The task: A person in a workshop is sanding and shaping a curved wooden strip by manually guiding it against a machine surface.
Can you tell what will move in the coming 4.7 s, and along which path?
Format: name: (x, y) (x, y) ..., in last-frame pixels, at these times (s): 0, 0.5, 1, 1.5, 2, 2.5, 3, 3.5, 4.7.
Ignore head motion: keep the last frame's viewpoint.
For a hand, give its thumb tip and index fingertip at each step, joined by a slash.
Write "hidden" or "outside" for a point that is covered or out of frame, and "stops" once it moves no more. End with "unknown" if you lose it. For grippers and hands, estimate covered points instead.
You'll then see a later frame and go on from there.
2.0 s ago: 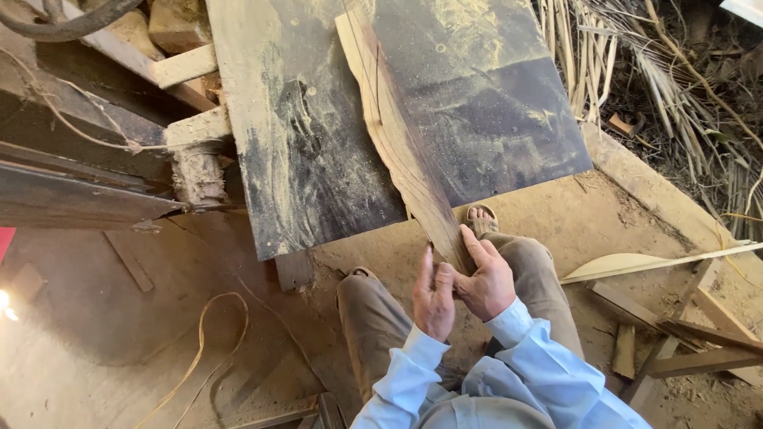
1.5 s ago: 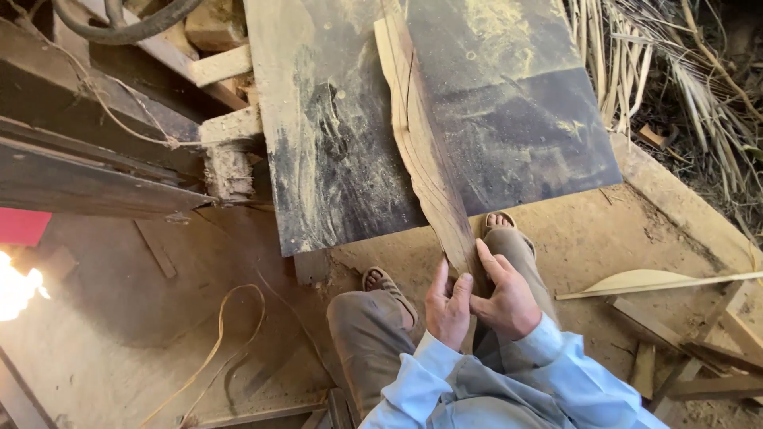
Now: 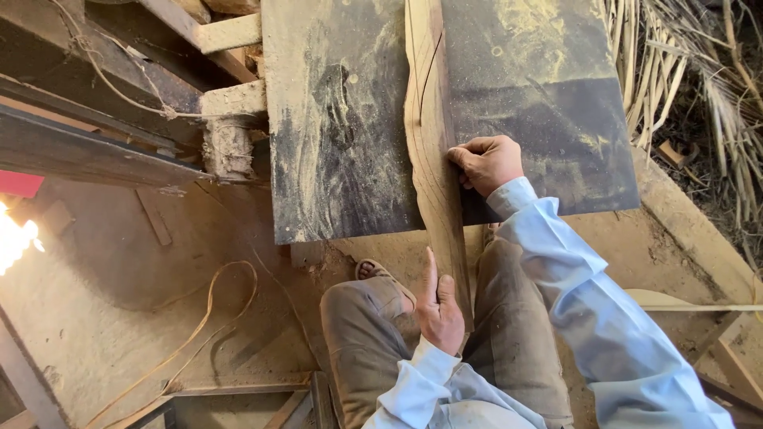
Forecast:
long curved wooden plank: (432, 155) (431, 148) (432, 144) (429, 145) (428, 141) (427, 137) (427, 135) (428, 133) (424, 127)
left hand: (443, 277)/(427, 251) (442, 270)/(425, 244) (437, 264)/(423, 236) (429, 265)/(417, 238) (423, 257)/(413, 232) (432, 258)/(410, 227) (446, 273)/(413, 237) (440, 271)/(409, 233) (426, 259)/(402, 223)
right hand: (449, 151)/(450, 159) (448, 145)/(449, 155) (449, 141)/(451, 143) (449, 144)/(450, 148) (447, 137)/(448, 142) (445, 132)/(448, 138) (446, 129)/(447, 135) (445, 126)/(446, 133) (445, 116)/(446, 129)

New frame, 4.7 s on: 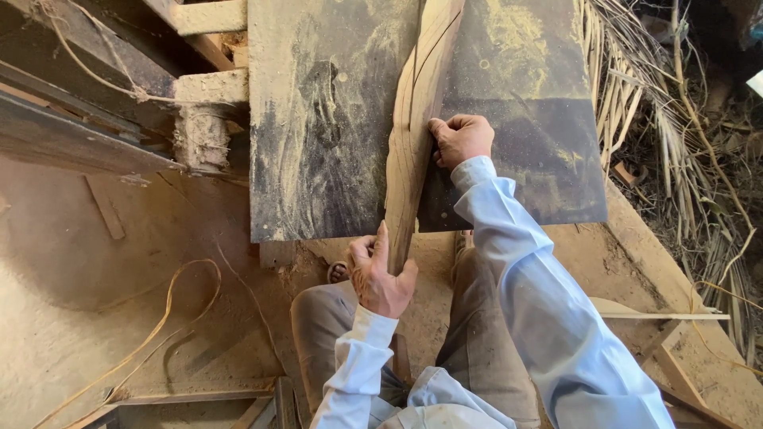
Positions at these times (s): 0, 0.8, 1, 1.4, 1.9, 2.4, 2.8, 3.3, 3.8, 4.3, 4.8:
long curved wooden plank: (411, 131) (410, 125) (409, 123) (407, 123) (408, 115) (411, 111) (409, 107) (407, 105) stops
left hand: (407, 262)/(386, 225) (402, 247)/(380, 215) (401, 242)/(378, 212) (399, 241)/(377, 211) (401, 235)/(377, 204) (400, 231)/(375, 200) (396, 229)/(373, 196) (392, 222)/(370, 187) (391, 216)/(369, 181) (392, 209)/(369, 176) (393, 207)/(369, 178)
right hand: (432, 122)/(432, 135) (432, 113)/(432, 131) (432, 112)/(432, 130) (428, 118)/(431, 132) (428, 110)/(431, 129) (428, 107)/(430, 129) (428, 104)/(431, 128) (427, 101)/(431, 127) (422, 103)/(429, 129) (421, 103)/(430, 129) (415, 106)/(429, 129)

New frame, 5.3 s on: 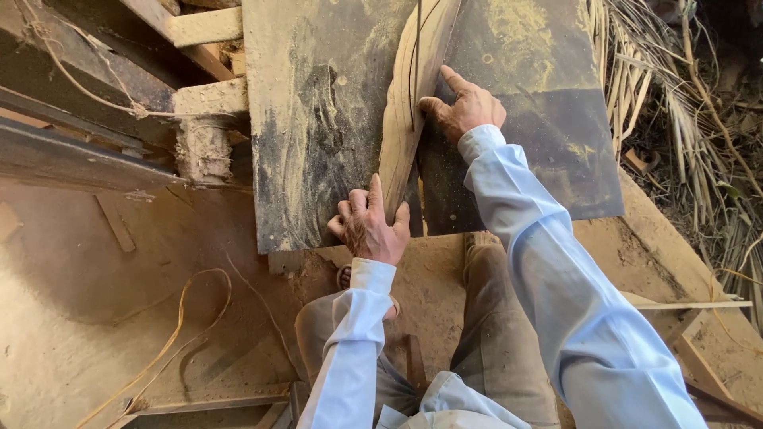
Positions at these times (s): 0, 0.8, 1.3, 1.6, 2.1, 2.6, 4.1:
long curved wooden plank: (405, 100) (403, 94) (404, 83) (403, 82) (395, 65) (341, 87) (404, 318)
small curved wooden offcut: hidden hidden hidden hidden (427, 18) outside hidden
left hand: (404, 204)/(374, 178) (405, 197)/(375, 171) (404, 194)/(376, 167) (404, 190)/(375, 165) (406, 177)/(374, 151) (356, 208)/(323, 188) (458, 420)/(443, 399)
right hand: (420, 96)/(445, 62) (418, 88)/(440, 73) (418, 82)/(440, 72) (419, 82)/(440, 74) (418, 74)/(438, 68) (410, 54)/(457, 22) (410, 323)/(402, 319)

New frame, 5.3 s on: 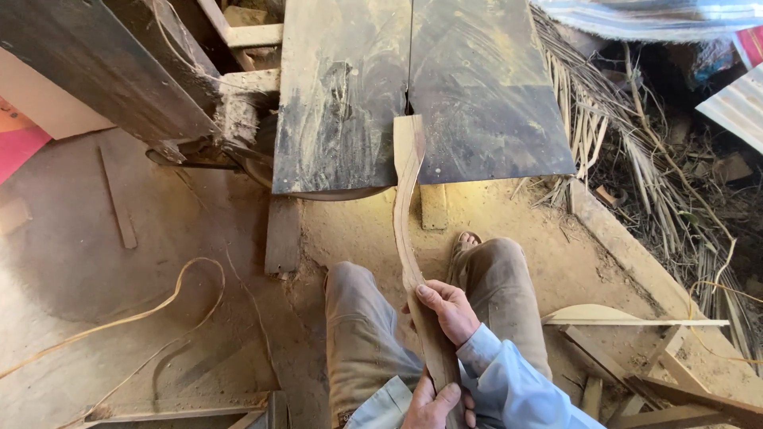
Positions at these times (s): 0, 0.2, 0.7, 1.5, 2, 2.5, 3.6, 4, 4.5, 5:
long curved wooden plank: (414, 280) (413, 274) (413, 266) (412, 263) (410, 259) (408, 253) (407, 243) (407, 239) (409, 235) (412, 230)
left hand: (456, 384)/(452, 356) (455, 376)/(450, 348) (454, 368)/(448, 342) (454, 364)/(453, 351) (450, 361)/(448, 350) (448, 355)/(447, 347) (445, 343)/(443, 339) (446, 336)/(444, 332) (450, 333)/(448, 328) (456, 328)/(451, 325)
right hand: (418, 287)/(413, 300) (417, 281)/(411, 293) (417, 274)/(411, 286) (417, 271)/(410, 280) (415, 267)/(407, 276) (413, 262)/(405, 272) (411, 252)/(404, 260) (412, 247)/(405, 258) (414, 244)/(406, 254) (417, 241)/(411, 252)

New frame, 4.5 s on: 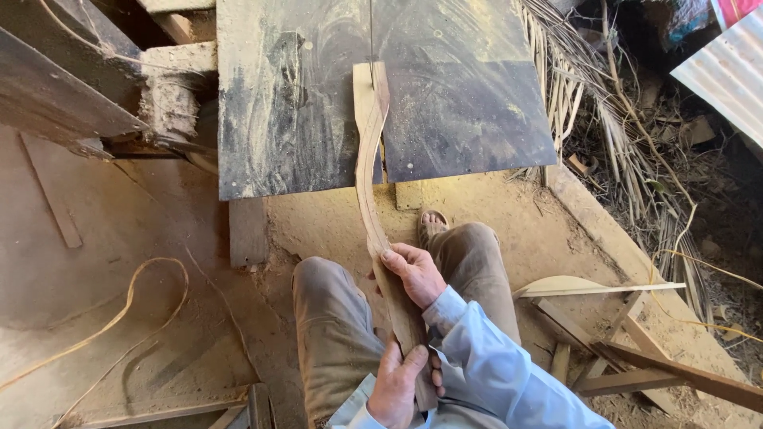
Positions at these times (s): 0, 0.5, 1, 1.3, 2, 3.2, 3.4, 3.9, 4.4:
long curved wooden plank: (378, 240) (381, 233) (387, 230) (389, 227) (402, 221) (409, 212) (413, 214) (414, 211) (419, 204)
left hand: (424, 344)/(422, 336) (430, 337)/(425, 333) (440, 332)/(439, 325) (446, 329)/(444, 323) (469, 316)/(466, 297) (485, 305)/(486, 293) (491, 304)/(492, 291) (500, 303)/(490, 286) (504, 296)/(497, 281)
right hand: (383, 252)/(376, 261) (387, 247)/(381, 258) (393, 242)/(387, 255) (397, 241)/(392, 254) (412, 233)/(404, 246) (423, 225)/(419, 241) (426, 226)/(421, 242) (415, 242)/(426, 198) (424, 230)/(427, 192)

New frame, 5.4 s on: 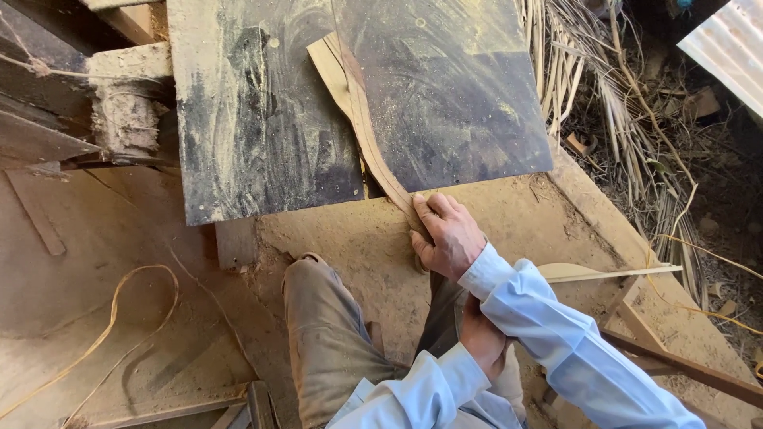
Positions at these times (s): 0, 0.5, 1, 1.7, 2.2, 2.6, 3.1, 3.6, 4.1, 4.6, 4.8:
long curved wooden plank: (408, 209) (407, 202) (408, 196) (403, 194) (402, 189) (398, 185) (396, 180) (392, 175) (390, 169) stops
left hand: (500, 295)/(496, 280) (499, 288)/(496, 276) (495, 279)/(494, 269) (478, 279)/(480, 271) (474, 276)/(479, 270) (472, 273)/(478, 268) (470, 266)/(477, 263) (467, 261)/(473, 258) (467, 258)/(472, 255) stops
right hand: (412, 235)/(413, 196) (415, 229)/(413, 189) (415, 222)/(414, 182) (408, 221)/(407, 181) (405, 217)/(407, 176) (401, 212)/(404, 174) (399, 209)/(403, 171) (397, 202)/(402, 164) (394, 198)/(399, 159) (392, 193)/(397, 155) (390, 191)/(396, 154)

